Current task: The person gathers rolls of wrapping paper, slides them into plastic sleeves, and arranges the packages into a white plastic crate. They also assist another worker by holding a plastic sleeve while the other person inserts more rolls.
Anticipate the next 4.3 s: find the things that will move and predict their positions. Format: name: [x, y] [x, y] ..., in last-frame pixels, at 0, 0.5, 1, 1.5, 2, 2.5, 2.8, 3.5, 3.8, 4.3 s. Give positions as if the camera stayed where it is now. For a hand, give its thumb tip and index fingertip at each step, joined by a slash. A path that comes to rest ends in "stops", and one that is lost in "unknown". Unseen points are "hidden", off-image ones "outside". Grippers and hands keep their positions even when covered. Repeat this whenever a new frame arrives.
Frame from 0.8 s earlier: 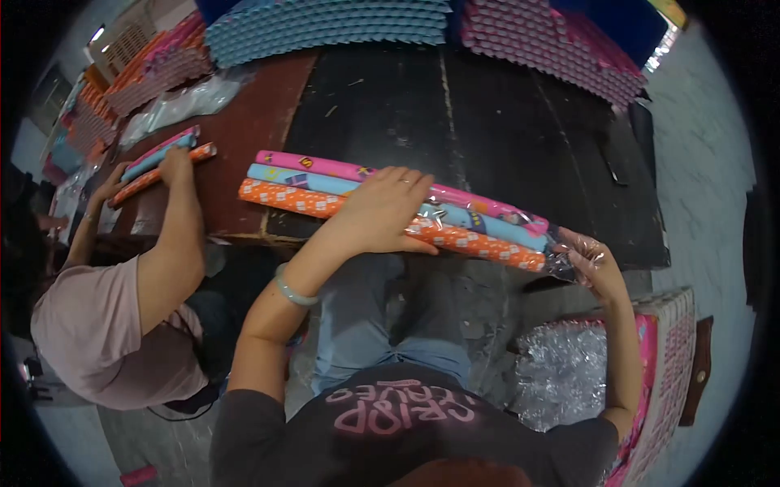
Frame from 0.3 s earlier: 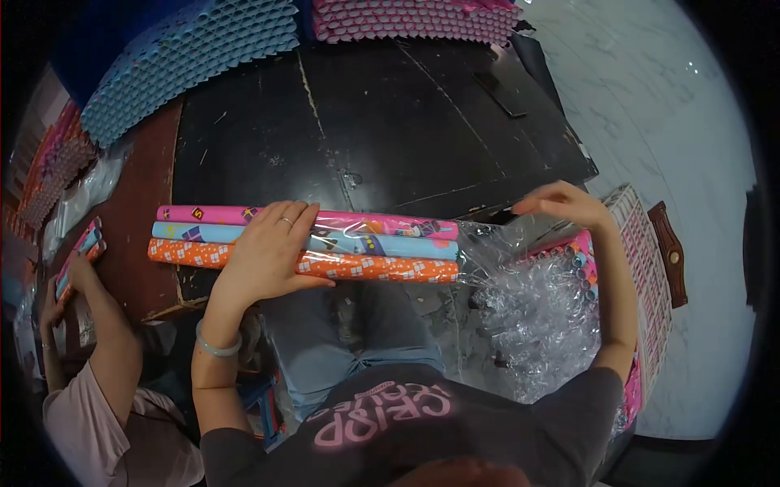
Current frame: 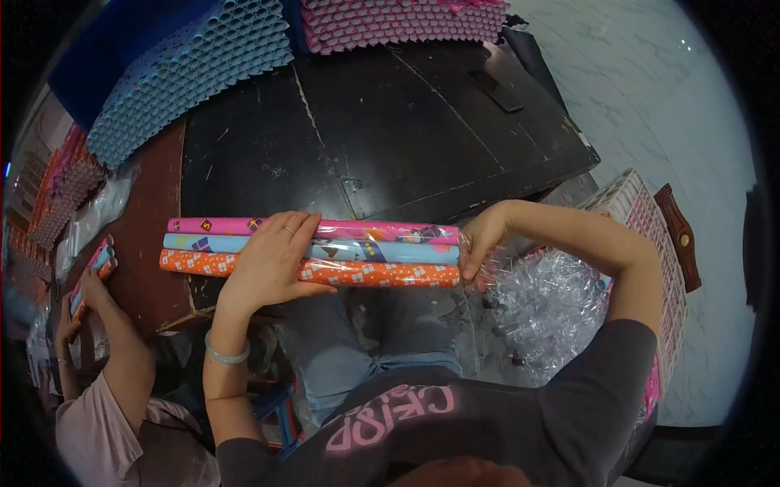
plastic-sleeved bundle of pink, blue and orange wrapping paper rolls: [314, 252] [347, 291] [539, 331] [587, 391] [574, 390] [589, 377] [617, 337] [618, 301] [622, 316] [628, 305]
left hand: [329, 286]/[314, 214] [340, 360]/[358, 325] [549, 344]/[552, 340] [595, 390]/[590, 391] [616, 322]/[616, 309] [626, 295]/[624, 272] [624, 296]/[630, 269] [622, 280]/[622, 270] [621, 305]/[624, 281] [631, 298]/[627, 290]
right hand: [467, 277]/[464, 291] [474, 386]/[458, 392] [504, 482]/[498, 475] outside outside [508, 481]/[507, 476] [555, 395]/[551, 383] [592, 312]/[584, 306] [594, 338]/[589, 327] [612, 306]/[605, 309]

